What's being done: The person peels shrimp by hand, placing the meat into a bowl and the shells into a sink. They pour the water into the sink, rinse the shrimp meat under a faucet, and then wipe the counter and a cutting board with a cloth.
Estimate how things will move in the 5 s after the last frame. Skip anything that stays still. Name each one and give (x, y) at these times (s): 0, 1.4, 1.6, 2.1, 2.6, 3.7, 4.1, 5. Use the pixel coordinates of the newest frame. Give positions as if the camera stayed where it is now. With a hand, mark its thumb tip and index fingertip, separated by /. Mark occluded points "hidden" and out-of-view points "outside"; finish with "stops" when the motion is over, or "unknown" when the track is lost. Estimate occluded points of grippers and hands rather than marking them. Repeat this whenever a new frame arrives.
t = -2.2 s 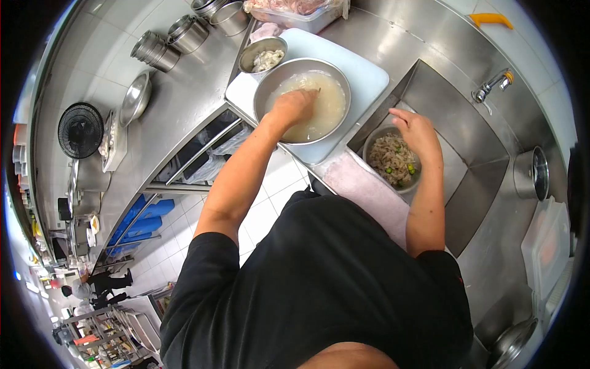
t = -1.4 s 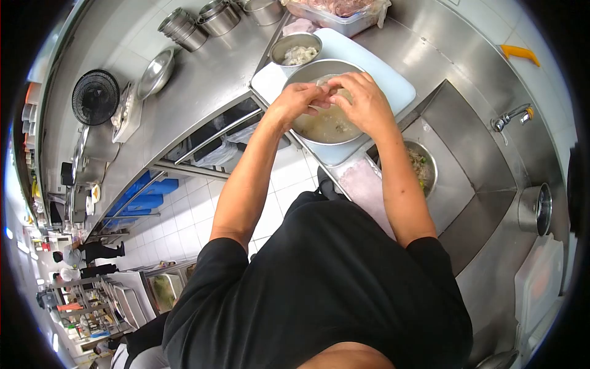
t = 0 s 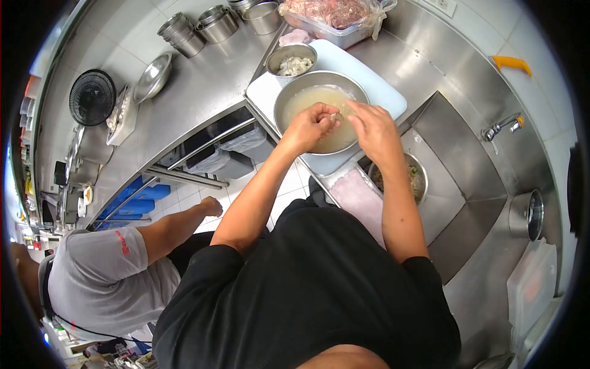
raw shrimp: (333, 117) (334, 104) (329, 104) (304, 71) hidden hidden hidden hidden
raw shrimp: hidden hidden hidden hidden hidden (333, 103) (348, 111) (321, 111)
left hand: (333, 120)/(334, 116) (332, 114)/(327, 100) (327, 104)/(329, 104) (310, 70)/(312, 71) (333, 107)/(334, 93) (330, 103)/(327, 98) (341, 99)/(343, 103) (315, 110)/(316, 110)
right hand: (354, 117)/(352, 104) (337, 107)/(341, 104) (333, 109)/(339, 109) (364, 114)/(363, 109) (414, 149)/(416, 136) (336, 107)/(339, 103) (360, 121)/(359, 115) (325, 113)/(322, 106)

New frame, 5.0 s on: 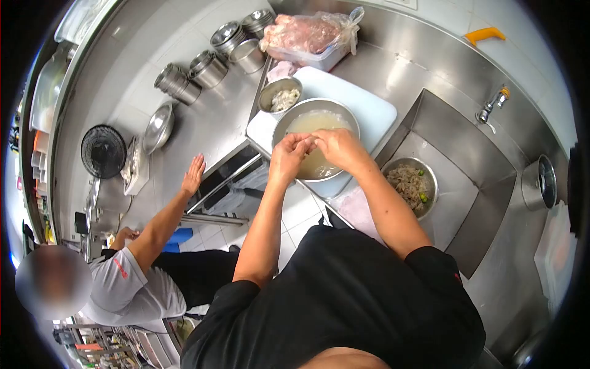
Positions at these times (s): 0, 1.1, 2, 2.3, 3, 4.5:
raw shrimp: (313, 139) (318, 134) (305, 121) (299, 116) hidden hidden
left hand: (308, 140)/(309, 139) (311, 141)/(309, 131) (299, 126)/(299, 114) (296, 112)/(296, 105) (320, 147)/(313, 143) (315, 125)/(320, 126)
right hand: (317, 141)/(313, 134) (323, 136)/(326, 131) (312, 135)/(313, 134) (327, 136)/(328, 133) (405, 150)/(406, 150) (332, 135)/(328, 126)

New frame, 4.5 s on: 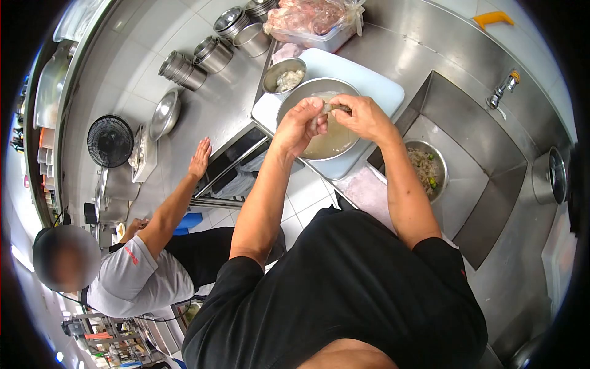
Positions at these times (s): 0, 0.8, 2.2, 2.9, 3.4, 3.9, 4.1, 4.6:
left hand: (318, 103)/(323, 104) (328, 125)/(327, 117) (323, 123)/(322, 104) (324, 105)/(333, 101) (315, 114)/(313, 111) (333, 113)/(331, 106) stops
right hand: (336, 113)/(333, 105) (391, 126)/(388, 115) (332, 115)/(333, 107) (332, 121)/(333, 114) (412, 137)/(413, 130) (347, 106)/(345, 98) (334, 104)/(331, 104) (341, 105)/(334, 103)

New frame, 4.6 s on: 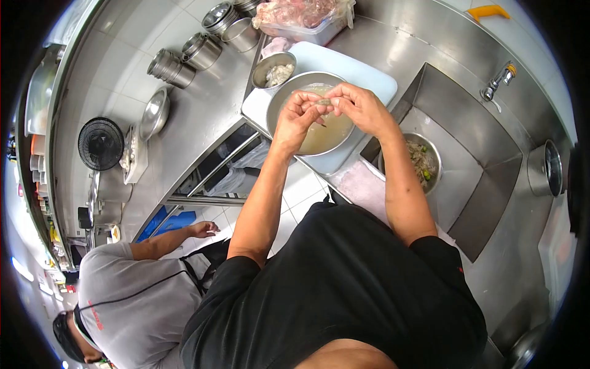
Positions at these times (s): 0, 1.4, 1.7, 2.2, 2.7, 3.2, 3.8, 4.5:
raw shrimp: hidden hidden hidden (306, 107) (316, 97) (316, 102) (315, 110) (307, 105)
left hand: (321, 107)/(318, 98) (308, 104)/(308, 90) (317, 120)/(321, 109) (299, 105)/(300, 105) (308, 93)/(309, 91) (307, 117)/(308, 113) (317, 106)/(317, 105) (298, 112)/(300, 98)
right hand: (334, 99)/(326, 97) (411, 114)/(412, 114) (414, 125)/(415, 125) (330, 119)/(334, 119) (319, 103)/(322, 99) (384, 104)/(381, 96) (326, 106)/(319, 97) (311, 106)/(309, 101)

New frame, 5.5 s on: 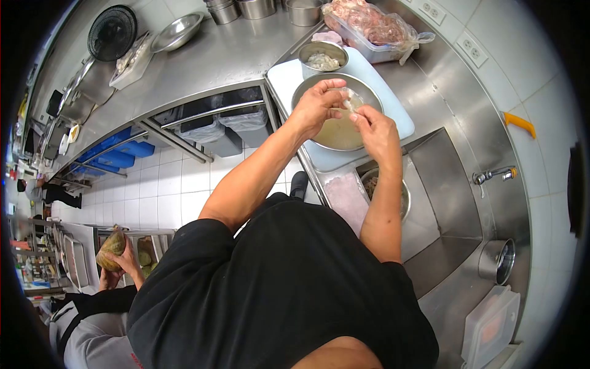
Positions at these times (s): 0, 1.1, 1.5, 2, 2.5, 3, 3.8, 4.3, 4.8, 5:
raw shrimp: (349, 101) (352, 112) (358, 99) (356, 101) (359, 101) (347, 78) hidden hidden hidden hidden
raw shrimp: hidden hidden hidden hidden hidden hidden hidden (341, 99) (352, 110) (352, 113)
left hand: (344, 93)/(342, 85) (347, 113)/(355, 89) (353, 99)/(356, 89) (352, 103)/(354, 93) (355, 106)/(357, 95) (344, 80)/(346, 72) (344, 129)/(346, 118) (344, 116)/(348, 96) (351, 113)/(351, 105) (358, 106)/(357, 107)
right hand: (355, 116)/(357, 117) (361, 109)/(356, 103) (356, 110)/(356, 107) (360, 115)/(356, 112) (362, 108)/(359, 103) (406, 115)/(402, 107) (408, 151)/(412, 145) (354, 119)/(355, 100) (356, 113)/(358, 107) (357, 116)/(359, 111)

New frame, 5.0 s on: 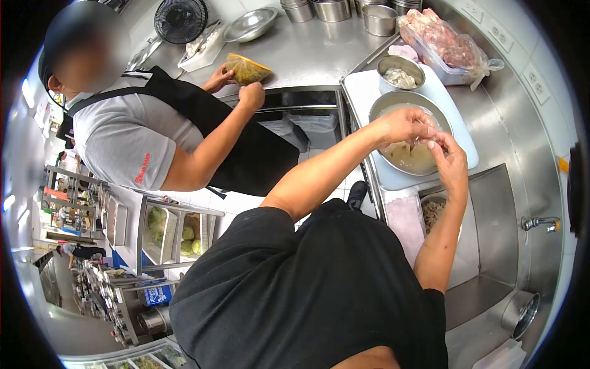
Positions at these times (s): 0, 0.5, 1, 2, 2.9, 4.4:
raw shrimp: (425, 138) (419, 124) (436, 143) (436, 150) (430, 141) hidden
left hand: (432, 132)/(431, 133) (420, 128)/(418, 125) (432, 142)/(429, 138) (433, 146)/(437, 143) (431, 129)/(431, 133) (413, 151)/(413, 144)
right hand: (430, 142)/(432, 137) (463, 186)/(466, 185) (442, 154)/(444, 142) (444, 152)/(437, 141) (433, 148)/(434, 147) (459, 182)/(463, 171)

